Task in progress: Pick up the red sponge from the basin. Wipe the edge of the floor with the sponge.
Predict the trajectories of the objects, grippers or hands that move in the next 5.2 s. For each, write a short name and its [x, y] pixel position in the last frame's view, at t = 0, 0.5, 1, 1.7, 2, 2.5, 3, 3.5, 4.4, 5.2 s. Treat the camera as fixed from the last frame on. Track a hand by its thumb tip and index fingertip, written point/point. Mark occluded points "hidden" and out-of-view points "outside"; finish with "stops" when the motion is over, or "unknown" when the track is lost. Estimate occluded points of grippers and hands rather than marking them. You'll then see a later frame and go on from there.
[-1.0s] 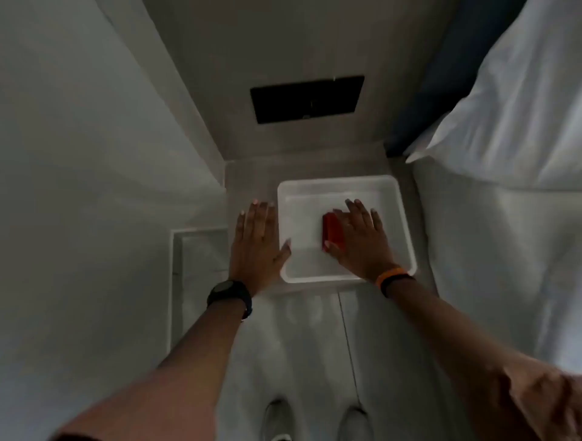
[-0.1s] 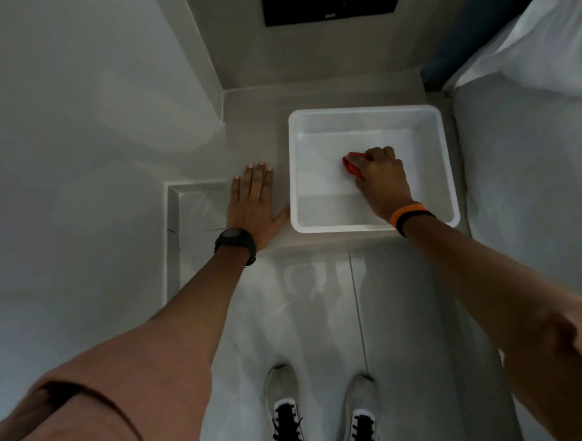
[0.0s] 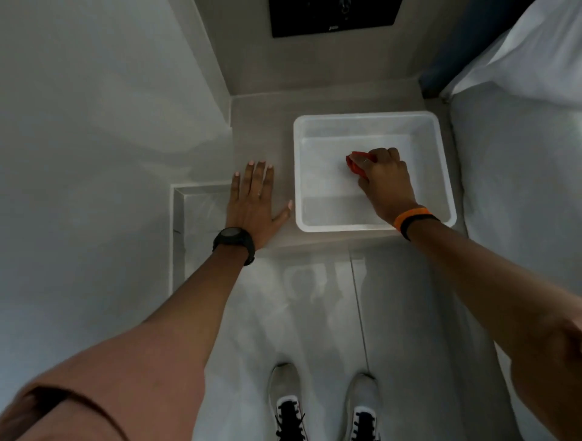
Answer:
red sponge: [360, 163] [316, 220] [254, 406] [201, 417] [197, 402] [196, 419] outside [199, 399] [201, 409] [200, 392]
left hand: [288, 202]/[264, 169] [253, 267]/[219, 219] outside/[198, 407] outside/[167, 412] outside/[168, 408] outside/[167, 405] outside/[168, 405] outside/[168, 405] outside/[167, 405] outside/[166, 405]
right hand: [368, 175]/[359, 153] [327, 239]/[312, 201] [262, 421]/[251, 394] [184, 439]/[189, 407] [185, 417]/[185, 393] [196, 433]/[183, 414] outside/[185, 436] [184, 420]/[186, 395] [180, 435]/[185, 408] [188, 411]/[185, 388]

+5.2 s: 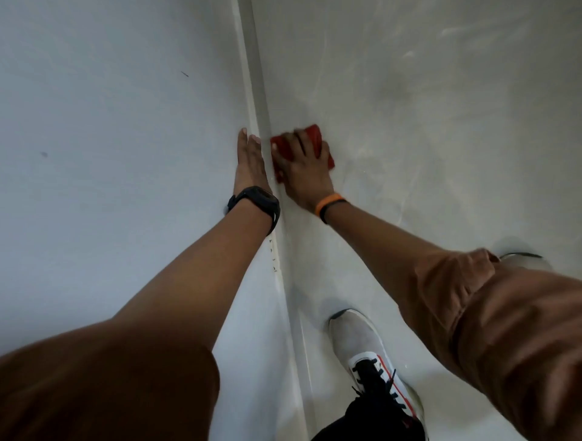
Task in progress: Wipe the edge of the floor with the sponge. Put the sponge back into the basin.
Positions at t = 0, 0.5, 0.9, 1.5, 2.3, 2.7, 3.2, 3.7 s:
red sponge: [301, 151] [305, 179] [296, 182] [281, 165] [301, 165] [318, 229] hidden hidden
left hand: [249, 214]/[257, 155] [258, 211]/[260, 155] [268, 227]/[263, 155] [268, 232]/[260, 162] [256, 226]/[259, 166] [279, 237]/[264, 179] unknown
right hand: [288, 176]/[278, 147] [291, 199]/[282, 172] [290, 194]/[283, 171] [278, 172]/[277, 149] [290, 182]/[280, 155] [315, 238]/[297, 226] unknown

